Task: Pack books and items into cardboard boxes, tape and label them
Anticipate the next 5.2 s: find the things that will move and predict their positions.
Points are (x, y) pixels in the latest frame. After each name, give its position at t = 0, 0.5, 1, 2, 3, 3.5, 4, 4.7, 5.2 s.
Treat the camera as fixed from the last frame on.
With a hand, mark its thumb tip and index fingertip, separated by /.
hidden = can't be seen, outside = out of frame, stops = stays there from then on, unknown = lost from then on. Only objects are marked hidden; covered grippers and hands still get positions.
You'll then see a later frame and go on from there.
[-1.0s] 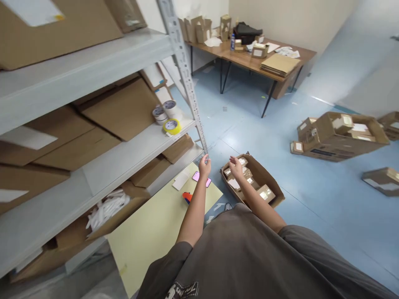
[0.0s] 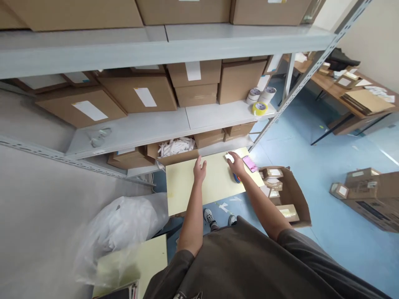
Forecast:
orange and blue tape dispenser: (236, 177) (239, 173) (239, 174) (229, 159) (230, 128) (228, 114) (233, 115) (233, 115) hidden
left hand: (206, 160)/(202, 155) (229, 182)/(227, 178) (229, 185)/(227, 183) (218, 151)/(218, 153) (219, 132)/(209, 128) (217, 137)/(208, 131) (210, 154)/(208, 150) (175, 233)/(168, 227) outside
right hand: (229, 160)/(227, 153) (242, 177)/(240, 175) (237, 179)/(237, 178) (228, 165)/(231, 159) (234, 133)/(232, 127) (230, 118)/(228, 114) (221, 137)/(216, 132) (185, 199)/(177, 194) (138, 276)/(126, 271)

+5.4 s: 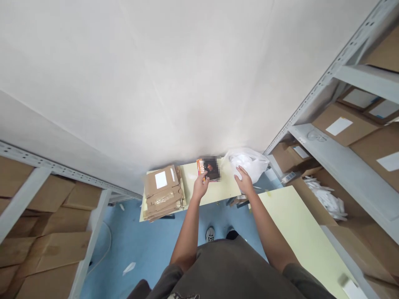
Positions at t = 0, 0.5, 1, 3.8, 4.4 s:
black and orange magazine: (208, 169) (208, 169) (203, 171) (202, 170) (199, 165)
left hand: (209, 177)/(208, 172) (204, 175)/(202, 170) (197, 179)/(194, 176) (202, 176)/(198, 172) (210, 171)/(210, 167)
right hand: (235, 175)/(235, 168) (217, 174)/(215, 168) (208, 184)/(205, 178) (219, 169)/(221, 169) (223, 169)/(224, 168)

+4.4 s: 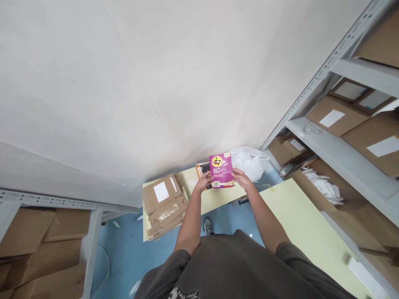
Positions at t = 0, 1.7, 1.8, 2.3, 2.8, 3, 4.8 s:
magenta paperback book: (221, 170) (373, 205) (379, 205) (374, 213) (393, 210) (391, 221) (291, 181)
left hand: (216, 176)/(215, 171) (369, 217)/(373, 204) (369, 213)/(373, 200) (362, 205)/(361, 194) outside/(395, 212) (384, 217)/(384, 207) unknown

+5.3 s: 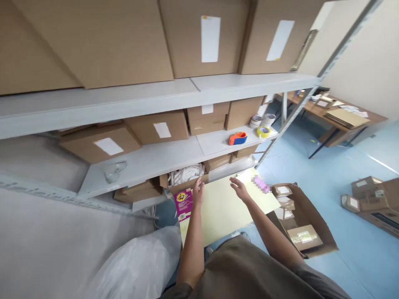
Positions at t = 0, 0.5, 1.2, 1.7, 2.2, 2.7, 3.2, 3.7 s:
orange and blue tape dispenser: (238, 139) (238, 139) (237, 139) (253, 168) (256, 190) (259, 192) stops
left hand: (203, 182)/(201, 177) (235, 165)/(229, 160) (231, 163)/(224, 159) (235, 171)/(230, 166) (238, 187)/(234, 183) (223, 197)/(217, 193) (149, 292)/(144, 288) outside/(135, 298)
right hand: (230, 184)/(229, 180) (251, 153)/(248, 148) (240, 144)/(238, 139) (255, 173)/(254, 169) (254, 194)/(254, 193) (238, 179)/(234, 173) (173, 240)/(166, 232) (146, 291)/(139, 287)

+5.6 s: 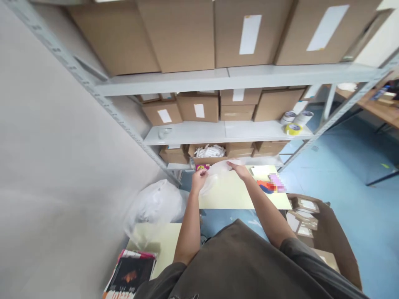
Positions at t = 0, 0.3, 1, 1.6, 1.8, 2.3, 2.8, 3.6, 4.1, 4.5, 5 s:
magenta paperback book: (201, 169) (201, 169) (201, 169) (201, 169) (201, 169) (201, 169) (201, 169) (201, 169) (197, 172) (196, 171) (217, 183)
translucent white wrapping sheet: (218, 174) (232, 172) (225, 182) (229, 178) (230, 173) (231, 191) stops
left hand: (207, 172)/(208, 172) (216, 172)/(215, 167) (212, 182)/(211, 185) (213, 180)/(211, 178) (213, 178)/(209, 176) (212, 196)/(210, 195) (219, 195)/(219, 187) (212, 191)/(209, 184) (195, 179)/(195, 179) (193, 178)/(192, 176) (212, 189)/(212, 188)
right hand: (227, 163)/(226, 161) (250, 166)/(250, 167) (245, 184)/(246, 185) (249, 180)/(251, 183) (251, 178)/(253, 182) (250, 197)/(251, 198) (241, 196)/(241, 190) (224, 187)/(225, 180) (201, 180)/(202, 174) unknown

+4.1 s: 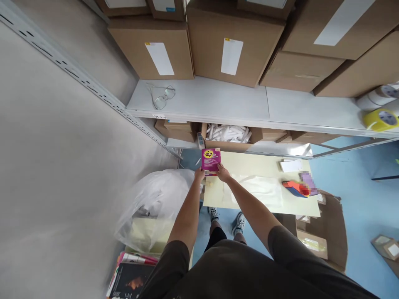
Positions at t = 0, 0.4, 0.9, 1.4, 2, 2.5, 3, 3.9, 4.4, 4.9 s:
magenta paperback book: (211, 161) (211, 162) (242, 185) (238, 187) (234, 183) (250, 182) (251, 189) (237, 175) (218, 163) (221, 167)
translucent white wrapping sheet: (254, 191) (254, 191) (254, 191) (264, 191) (256, 188) (259, 187) (250, 189) (236, 175) (218, 164) (221, 167)
left hand: (206, 168)/(206, 168) (206, 169)/(204, 166) (232, 189)/(230, 186) (226, 194)/(221, 186) (226, 187)/(225, 186) (250, 193)/(251, 189) (240, 193)/(240, 191) (226, 181)/(227, 178) (211, 167)/(208, 162) (213, 166)/(209, 158)

